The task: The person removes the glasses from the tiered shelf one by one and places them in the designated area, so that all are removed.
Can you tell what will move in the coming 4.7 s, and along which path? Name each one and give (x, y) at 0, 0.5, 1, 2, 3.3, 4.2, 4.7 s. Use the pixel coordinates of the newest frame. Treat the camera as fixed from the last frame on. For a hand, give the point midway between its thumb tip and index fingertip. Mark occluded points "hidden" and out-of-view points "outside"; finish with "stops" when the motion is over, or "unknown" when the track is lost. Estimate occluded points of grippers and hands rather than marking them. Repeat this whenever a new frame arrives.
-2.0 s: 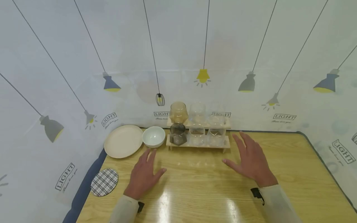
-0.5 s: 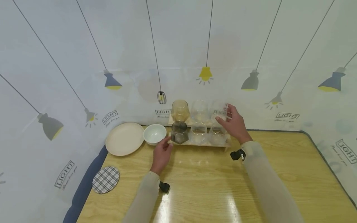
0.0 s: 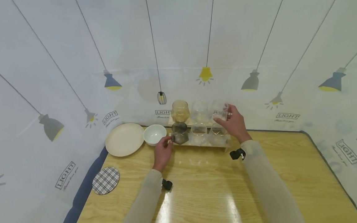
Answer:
clear faceted glass: (219, 111) (225, 108) (224, 118) (201, 156) (199, 168) stops
right hand: (219, 110) (225, 108) (223, 119) (201, 154) (200, 162) (204, 131) (205, 112)

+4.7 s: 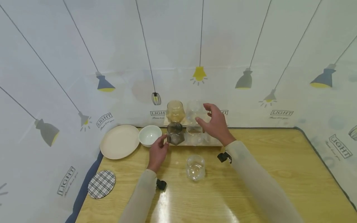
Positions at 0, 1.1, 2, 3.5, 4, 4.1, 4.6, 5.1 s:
clear faceted glass: (195, 111) (196, 108) (211, 125) (219, 164) (218, 165) stops
right hand: (200, 111) (196, 107) (210, 124) (217, 162) (217, 163) (217, 162) (217, 154) (216, 140)

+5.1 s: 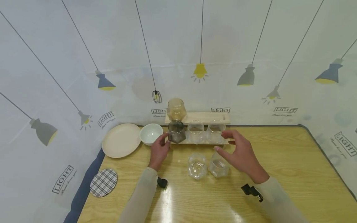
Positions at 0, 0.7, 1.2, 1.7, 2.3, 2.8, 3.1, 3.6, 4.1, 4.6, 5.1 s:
amber faceted glass: (176, 109) (176, 109) (176, 109) (176, 109) (177, 108) (186, 102) (197, 106) (214, 119) (233, 134) (244, 150) (248, 162)
right hand: (217, 139) (197, 118) (184, 108) (178, 108) (177, 108) (185, 101) (197, 104) (213, 117) (231, 131) (241, 147) (244, 158)

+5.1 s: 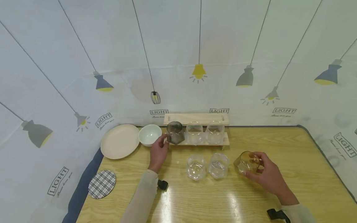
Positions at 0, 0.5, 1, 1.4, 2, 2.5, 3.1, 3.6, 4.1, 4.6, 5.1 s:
gold-rimmed clear glass: (215, 133) (215, 133) (215, 133) (215, 133) (215, 133) (214, 132) (215, 131) (215, 137) (209, 155) (204, 175) (199, 191)
right hand: (243, 159) (243, 162) (246, 157) (241, 143) (221, 128) (213, 126) (215, 126) (213, 132) (207, 149) (201, 170) (197, 185)

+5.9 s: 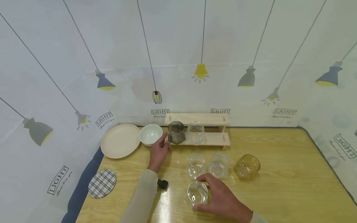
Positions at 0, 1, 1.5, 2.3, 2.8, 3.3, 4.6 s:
gold-rimmed clear glass: (196, 133) (196, 133) (196, 133) (196, 132) (202, 135) (217, 149) (226, 195)
right hand: (195, 189) (199, 139) (196, 126) (194, 129) (200, 130) (216, 143) (223, 187)

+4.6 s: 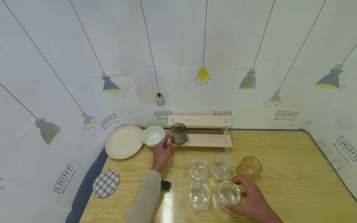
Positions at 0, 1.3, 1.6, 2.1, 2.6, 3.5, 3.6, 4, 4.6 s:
smoky grey faceted glass: (178, 134) (178, 134) (178, 134) (178, 134) (178, 134) (179, 134) (180, 133) (186, 132) (208, 140)
right hand: (225, 188) (226, 163) (215, 148) (195, 134) (182, 122) (178, 130) (178, 130) (185, 129) (206, 135)

